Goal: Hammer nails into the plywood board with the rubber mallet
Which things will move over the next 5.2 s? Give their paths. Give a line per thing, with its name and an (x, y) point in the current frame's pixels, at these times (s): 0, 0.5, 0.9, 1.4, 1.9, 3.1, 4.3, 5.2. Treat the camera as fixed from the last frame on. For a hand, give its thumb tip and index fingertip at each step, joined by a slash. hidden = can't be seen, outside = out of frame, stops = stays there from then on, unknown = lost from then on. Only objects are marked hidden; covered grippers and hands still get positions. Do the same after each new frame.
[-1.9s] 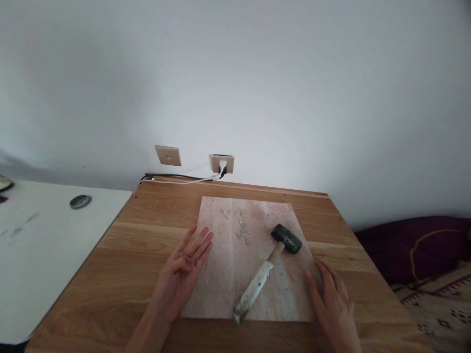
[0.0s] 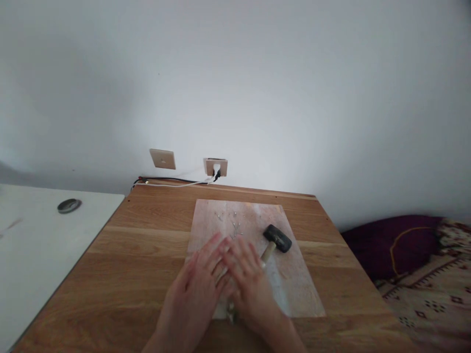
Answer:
rubber mallet with black head and white handle: (265, 257) (265, 257) (265, 257) (265, 257) (265, 257) (265, 257) (274, 270) (281, 273)
pale plywood board: (244, 250) (244, 250) (244, 250) (243, 258) (204, 247) (202, 258) (230, 270) (230, 270)
right hand: (231, 284)/(229, 254) (282, 271)/(278, 258) (281, 274)/(279, 261) (299, 282)/(303, 267) (253, 274)/(258, 258) (257, 274)/(258, 267) (246, 277)/(239, 281) (270, 277)/(260, 283)

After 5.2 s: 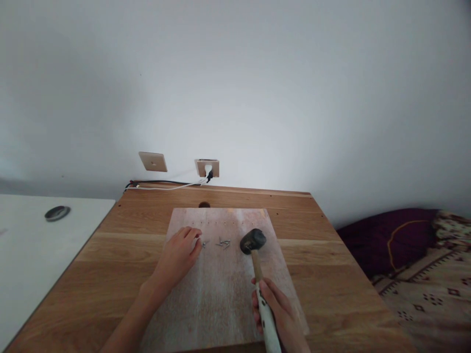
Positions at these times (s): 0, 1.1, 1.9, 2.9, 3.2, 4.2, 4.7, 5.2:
left hand: (197, 240)/(201, 238) (191, 248)/(196, 246) (213, 249)/(219, 245) (208, 241)/(213, 245) (212, 241)/(216, 248) (210, 242)/(214, 250) (215, 241)/(221, 245) (214, 242)/(221, 234)

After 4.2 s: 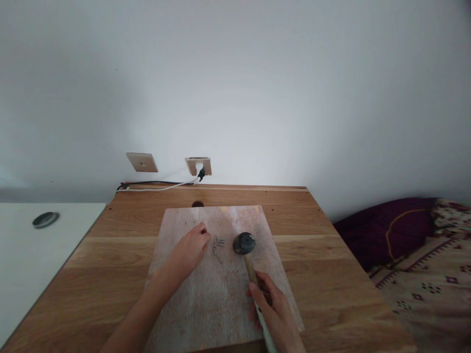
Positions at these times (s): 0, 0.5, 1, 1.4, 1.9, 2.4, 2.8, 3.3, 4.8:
rubber mallet with black head and white handle: (253, 280) (253, 280) (253, 280) (253, 281) (243, 279) (230, 273) (241, 271) (264, 273) hidden
small metal nail: hidden (212, 239) (210, 239) (208, 241) (209, 241) (209, 241) (208, 241) (201, 232) (241, 230)
left hand: (202, 242)/(207, 250) (208, 241)/(214, 245) (207, 242)/(214, 234) (209, 241)/(211, 242) (207, 243)/(214, 237) (208, 245)/(213, 232) (208, 245)/(213, 231) (201, 231)/(199, 226) (240, 233)/(244, 222)
right hand: (251, 281)/(247, 277) (251, 281)/(247, 277) (246, 281)/(244, 277) (242, 278)/(243, 280) (237, 278)/(236, 277) (225, 267)/(223, 267) (236, 264)/(234, 261) (258, 264)/(257, 280) unknown

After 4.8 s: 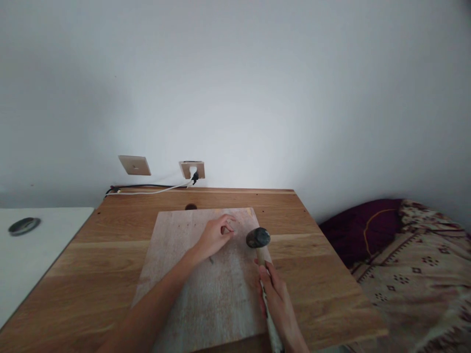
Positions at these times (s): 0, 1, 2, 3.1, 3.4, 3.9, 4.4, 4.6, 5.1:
rubber mallet with black head and white handle: hidden (269, 259) (266, 263) (259, 254) stops
small metal nail: (233, 231) (238, 222) stops
left hand: (233, 234)/(237, 223) (238, 224)/(241, 215) stops

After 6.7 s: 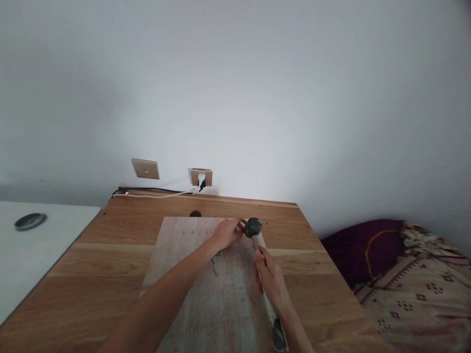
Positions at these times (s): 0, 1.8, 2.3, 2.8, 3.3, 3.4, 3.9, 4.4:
rubber mallet with black head and white handle: (261, 267) (264, 276) (264, 276) (251, 266) (250, 271) (250, 272) (250, 274) (240, 266)
left hand: (239, 234)/(247, 225) (231, 232)/(238, 228) (233, 234)/(236, 233) (229, 234)/(237, 226) (217, 253)/(224, 249) (218, 249)/(226, 248) (224, 233)/(228, 232) (217, 236)/(225, 224)
right hand: (255, 248)/(252, 260) (261, 255)/(257, 267) (260, 256)/(258, 268) (244, 247)/(243, 258) (243, 252)/(242, 264) (244, 253)/(243, 266) (246, 257)/(245, 269) (234, 250)/(230, 256)

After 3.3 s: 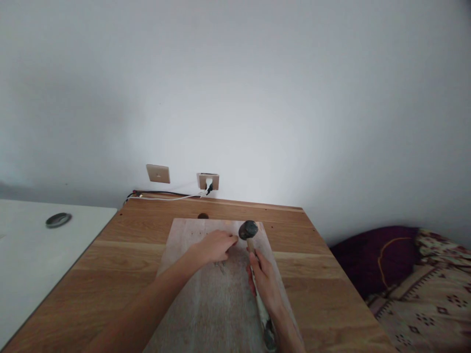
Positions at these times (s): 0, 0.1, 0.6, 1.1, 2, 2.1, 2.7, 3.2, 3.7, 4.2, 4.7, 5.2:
rubber mallet with black head and white handle: (255, 271) (256, 271) (256, 273) (246, 266) (250, 271) (249, 272) (240, 268) (240, 267) (238, 268) (238, 269) (233, 265) (230, 266)
left hand: (223, 253)/(230, 250) (224, 249)/(232, 249) (230, 235)/(234, 234) (223, 237)/(231, 226) (221, 234)/(227, 234) (221, 235)/(226, 235) (212, 238)/(218, 230) (220, 259)/(219, 261) (208, 232)/(214, 232) (211, 234)/(216, 233) (212, 234)/(218, 227) (202, 238)/(207, 231)
right hand: (249, 251)/(248, 264) (250, 253)/(249, 266) (251, 256)/(251, 269) (240, 250)/(236, 256) (244, 253)/(241, 264) (243, 253)/(241, 264) (233, 249)/(230, 257) (232, 248)/(230, 257) (230, 250)/(230, 260) (230, 250)/(230, 261) (225, 248)/(223, 255) (222, 248)/(220, 254)

